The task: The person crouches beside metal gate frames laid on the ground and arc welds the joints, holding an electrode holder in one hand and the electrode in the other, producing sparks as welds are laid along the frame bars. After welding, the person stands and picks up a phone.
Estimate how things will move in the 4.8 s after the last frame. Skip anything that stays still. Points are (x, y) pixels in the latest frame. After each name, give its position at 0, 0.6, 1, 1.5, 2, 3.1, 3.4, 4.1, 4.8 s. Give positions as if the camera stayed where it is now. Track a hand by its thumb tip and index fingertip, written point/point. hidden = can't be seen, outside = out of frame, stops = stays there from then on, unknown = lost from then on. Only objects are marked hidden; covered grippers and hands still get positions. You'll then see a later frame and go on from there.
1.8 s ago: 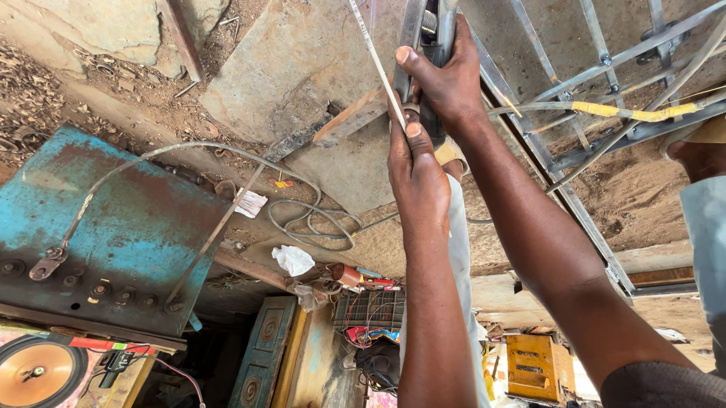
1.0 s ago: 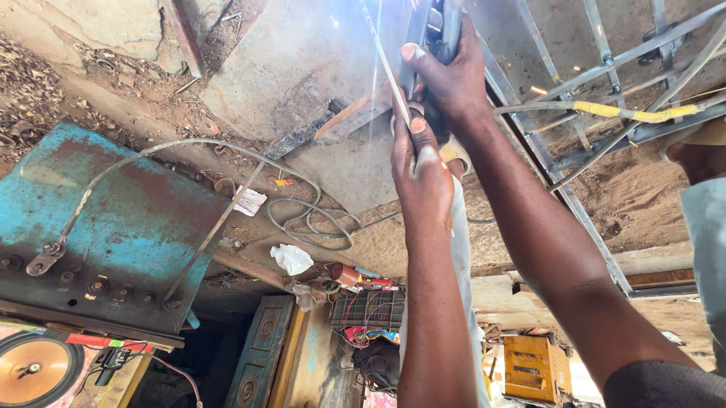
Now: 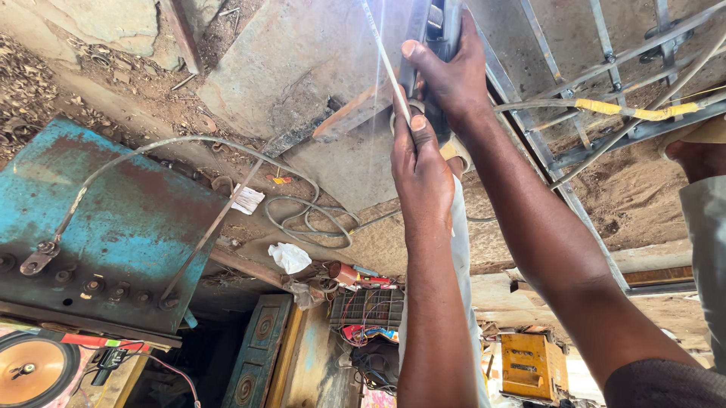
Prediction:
black electrode holder: (437, 48) (437, 47) (438, 48) (436, 49) (587, 104) hidden hidden hidden hidden
thin welding electrode rod: (386, 61) (387, 63) (389, 64) (388, 66) (510, 96) hidden outside hidden hidden
left hand: (413, 114)/(401, 86) (414, 113)/(402, 86) (416, 112)/(403, 87) (416, 109)/(405, 87) (518, 153)/(520, 123) unknown
right hand: (406, 48)/(432, 20) (406, 50)/(430, 19) (407, 48)/(430, 17) (406, 50)/(429, 25) (562, 108)/(599, 64) unknown

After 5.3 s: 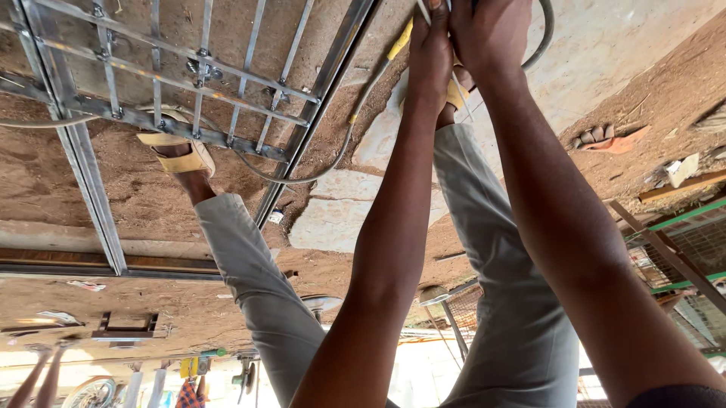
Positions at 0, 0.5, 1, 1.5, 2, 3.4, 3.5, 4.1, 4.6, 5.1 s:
thin welding electrode rod: (427, 16) (433, 6) (434, 8) (415, 37) (415, 45) (418, 38) stops
left hand: (437, 0)/outside outside outside (427, 25)/(435, 5) (423, 34)/(432, 19) (425, 30)/(434, 12) (426, 31)/(432, 14) (428, 32)/(429, 22) stops
right hand: outside outside outside (442, 4)/outside (431, 12)/(446, 5) (438, 9)/outside (441, 8)/outside (442, 9)/(460, 5) (438, 9)/outside (440, 10)/outside

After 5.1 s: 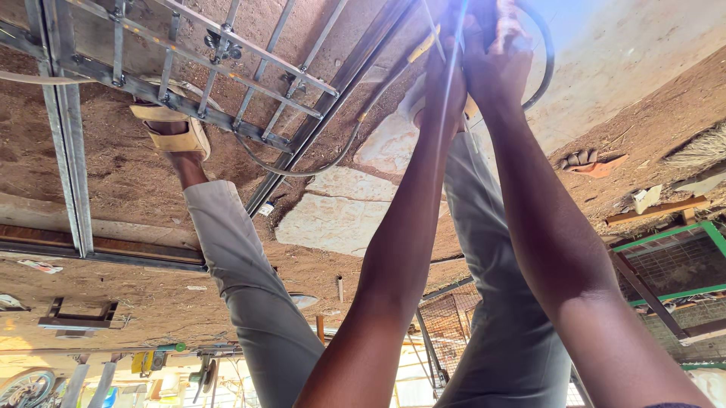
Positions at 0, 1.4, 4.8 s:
black electrode holder: (481, 15) (504, 37) (594, 78)
thin welding electrode rod: (438, 39) (425, 58) (415, 197)
left hand: (450, 40)/(448, 28) (441, 93)/(446, 73) (415, 189)/(422, 184)
right hand: (471, 18)/outside (501, 65)/(522, 44) (613, 42)/(599, 38)

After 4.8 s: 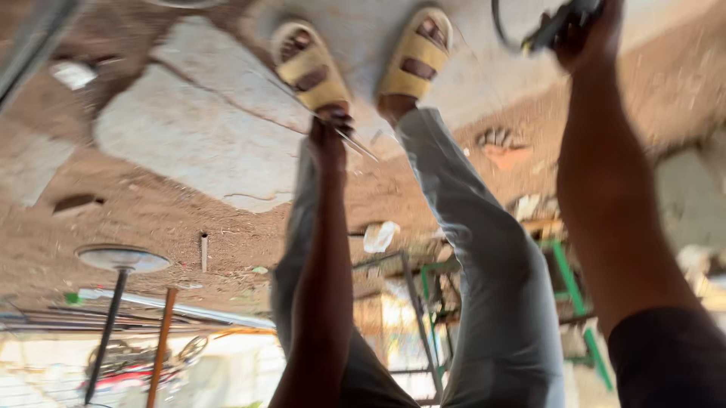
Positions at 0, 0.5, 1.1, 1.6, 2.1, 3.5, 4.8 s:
black electrode holder: (567, 19) (446, 91) hidden hidden hidden hidden hidden
thin welding electrode rod: (323, 119) (221, 272) (231, 293) (240, 314) (255, 310) outside hidden
left hand: (326, 106)/(338, 102) (264, 287)/(263, 280) (346, 324)/(361, 320) (270, 342)/(293, 329) (285, 332)/(307, 322) outside unknown
right hand: outside (445, 230)/(446, 174) unknown

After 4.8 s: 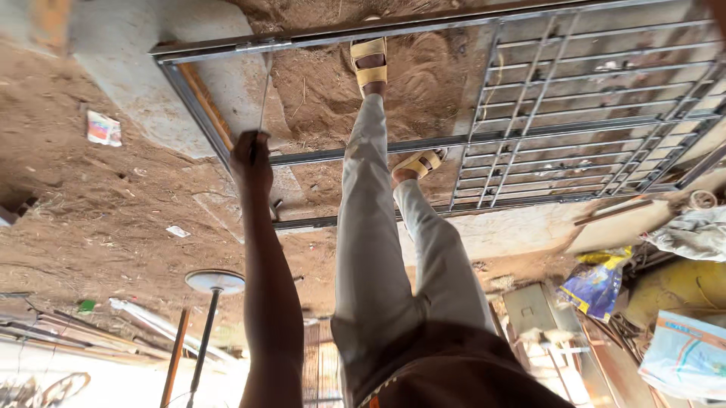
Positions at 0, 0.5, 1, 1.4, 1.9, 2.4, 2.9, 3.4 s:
thin welding electrode rod: (264, 100) (282, 42) outside outside stops

